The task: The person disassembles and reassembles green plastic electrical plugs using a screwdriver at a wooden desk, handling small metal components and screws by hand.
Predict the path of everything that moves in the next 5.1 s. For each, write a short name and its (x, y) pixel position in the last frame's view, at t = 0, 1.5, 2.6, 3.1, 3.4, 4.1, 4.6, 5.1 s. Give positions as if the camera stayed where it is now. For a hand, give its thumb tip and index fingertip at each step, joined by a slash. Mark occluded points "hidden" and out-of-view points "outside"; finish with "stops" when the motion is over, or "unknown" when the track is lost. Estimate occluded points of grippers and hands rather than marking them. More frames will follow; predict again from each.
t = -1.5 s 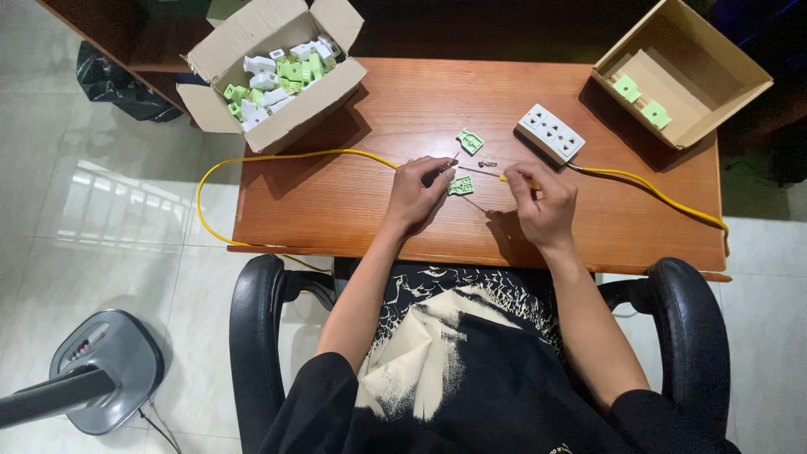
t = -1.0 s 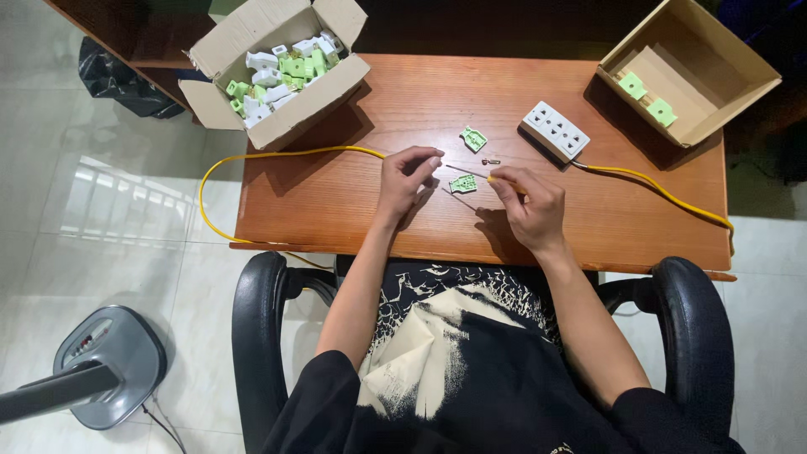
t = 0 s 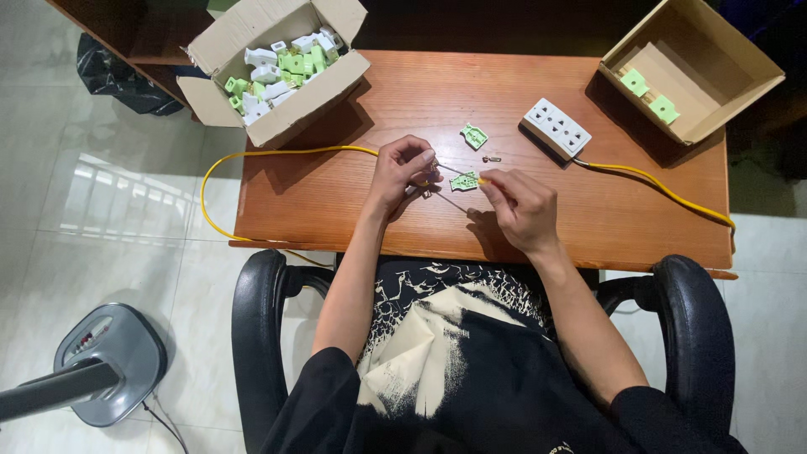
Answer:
yellow and red screwdriver: (483, 182) (490, 164) (492, 165) (514, 166) (532, 189) (540, 192) stops
metal plug prong: (434, 163) (440, 162) (443, 162) (444, 162) (445, 160) (446, 158) (477, 159) (506, 161)
left hand: (439, 154)/(437, 153) (440, 155)/(439, 153) (442, 155)/(442, 153) (442, 153)/(441, 151) (444, 152)/(444, 150) (449, 163)/(450, 156) (447, 162)/(450, 148) (445, 170)/(450, 149)
right hand: (481, 183)/(479, 176) (485, 170)/(483, 158) (492, 163)/(484, 143) (519, 160)/(513, 145) (529, 191)/(534, 182) (450, 160)/(447, 152) (451, 156)/(445, 141) (506, 143)/(497, 134)

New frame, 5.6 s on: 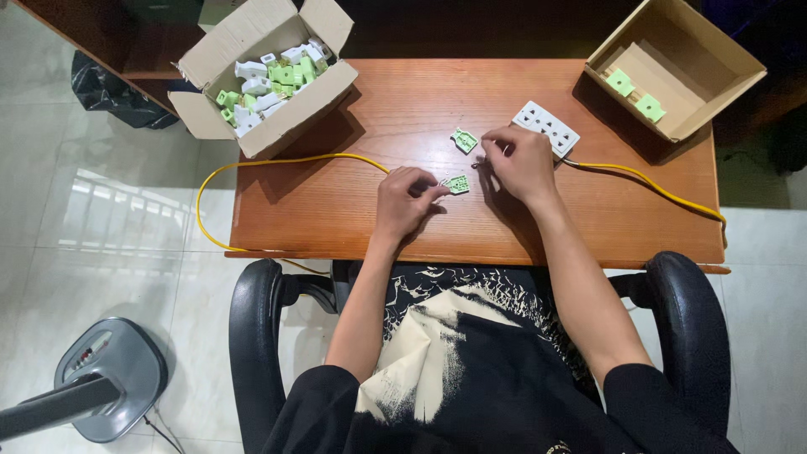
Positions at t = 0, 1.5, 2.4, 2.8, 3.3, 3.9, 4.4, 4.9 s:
yellow and red screwdriver: hidden hidden (526, 187) (527, 203) (521, 197) (511, 184) (510, 172) (510, 168)
yellow electrical cable: (299, 159) (284, 154) stops
metal plug prong: (478, 165) (478, 165) (478, 164) (466, 162) (469, 171) (465, 175) stops
left hand: (451, 188)/(438, 183) (429, 113)/(422, 100) (477, 165)/(469, 163) (465, 168)/(461, 161) (465, 176)/(468, 166) (463, 177)/(467, 170) stops
right hand: (484, 143)/(480, 137) (489, 137)/(494, 139) (527, 184)/(530, 187) (511, 205)/(522, 191) (518, 198)/(520, 194) (509, 185)/(510, 181) (510, 168)/(525, 146) (506, 166)/(532, 149)

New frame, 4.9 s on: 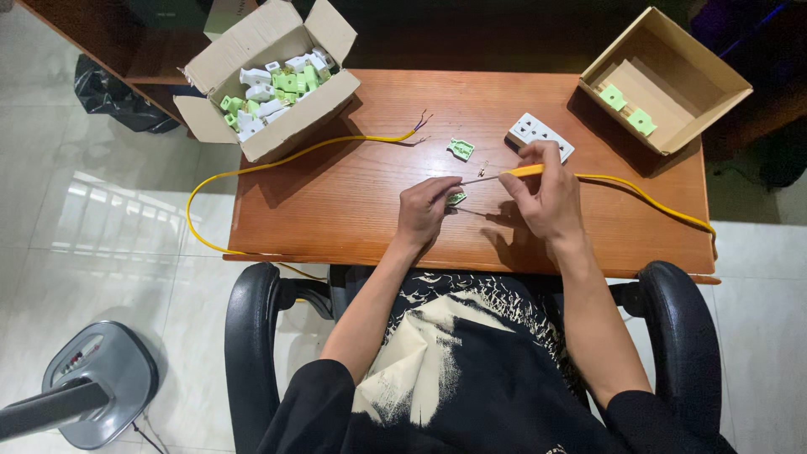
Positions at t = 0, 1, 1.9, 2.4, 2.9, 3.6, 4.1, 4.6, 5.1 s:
yellow and red screwdriver: (506, 175) (502, 174) (527, 188) (541, 208) (541, 208) (541, 208) (541, 208) (528, 196) (504, 196)
metal plug prong: (482, 169) (482, 169) (482, 169) (482, 169) (476, 160) (464, 179) (463, 189) (451, 176) (455, 187)
left hand: (458, 186)/(464, 181) (456, 185)/(461, 180) (459, 193)/(458, 189) (461, 199)/(457, 194) (464, 208)/(455, 187) (458, 188)/(456, 174) (458, 191)/(459, 183) (447, 181)/(449, 164) (452, 186)/(456, 174)
right hand: (501, 174)/(527, 158) (491, 165)/(519, 165) (529, 196)/(531, 187) (469, 199)/(462, 188) (488, 168)/(478, 162) (471, 182)/(471, 177) (473, 193)/(470, 187) (534, 204)/(533, 193) (513, 198)/(509, 190)

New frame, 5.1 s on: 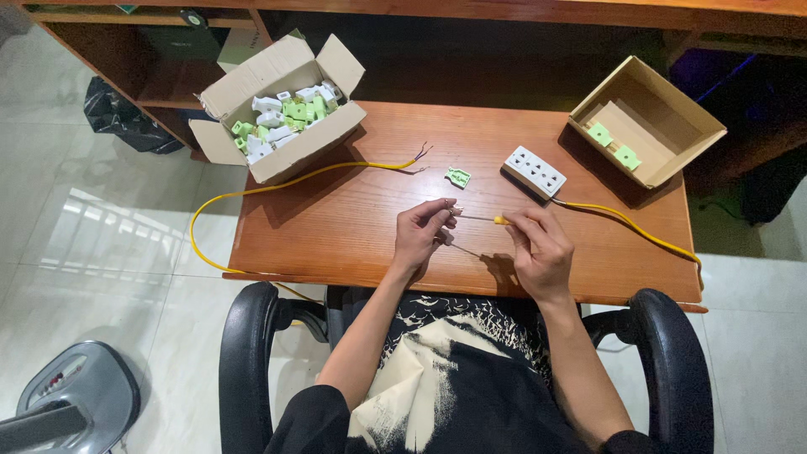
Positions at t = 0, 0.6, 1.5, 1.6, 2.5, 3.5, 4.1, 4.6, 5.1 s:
right hand: (508, 224)/(504, 216) (508, 221)/(506, 213) (502, 224)/(502, 218) (502, 223)/(504, 216) (499, 217)/(521, 216) (504, 216)/(518, 213) (505, 218)/(518, 215) (506, 215)/(520, 219) (507, 216)/(519, 222)

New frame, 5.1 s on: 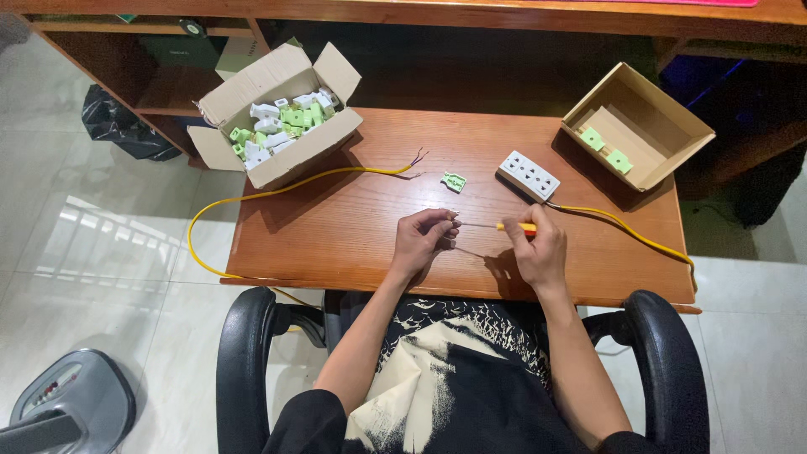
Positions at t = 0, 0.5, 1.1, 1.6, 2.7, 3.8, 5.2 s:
yellow and red screwdriver: (501, 226) (505, 218) (491, 178) stops
left hand: (453, 223)/(454, 216) (454, 221)/(454, 212) (436, 211)/(445, 193) (440, 213)/(443, 196) (438, 229)/(437, 211) (423, 231)/(446, 225) (441, 204)/(443, 182)
right hand: (502, 219)/(515, 225) (506, 220)/(510, 215) (465, 215)/(465, 194) (455, 221)/(455, 220) (458, 218)/(451, 221) (461, 220)/(448, 217) (449, 197)/(448, 186)

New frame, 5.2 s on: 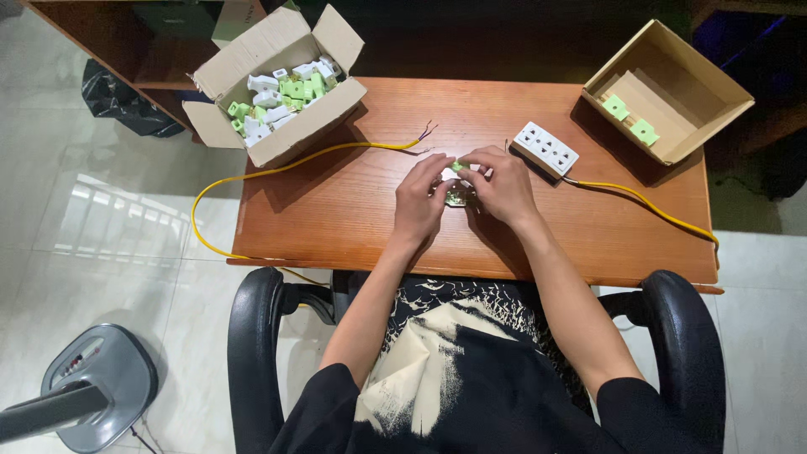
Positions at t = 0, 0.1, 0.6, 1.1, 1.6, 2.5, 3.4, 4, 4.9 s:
green plug casing half: (459, 166) (459, 168) (459, 186) (458, 196) stops
small casing screw: hidden hidden (466, 159) (466, 159) (466, 159) (466, 159) (471, 176) (460, 193) hidden
left hand: (451, 180)/(453, 158) (451, 181)/(458, 158) (451, 202)/(452, 173) (457, 205)/(455, 185) (458, 205)/(453, 186) (458, 206)/(459, 195) (459, 209)/(454, 201) stops
right hand: (460, 173)/(459, 161) (460, 176)/(461, 160) (470, 168)/(465, 170) (482, 181)/(479, 176) (467, 200)/(464, 188) (472, 170)/(472, 162) (474, 179)/(469, 174) (469, 193)/(463, 193) (475, 197)/(467, 197)

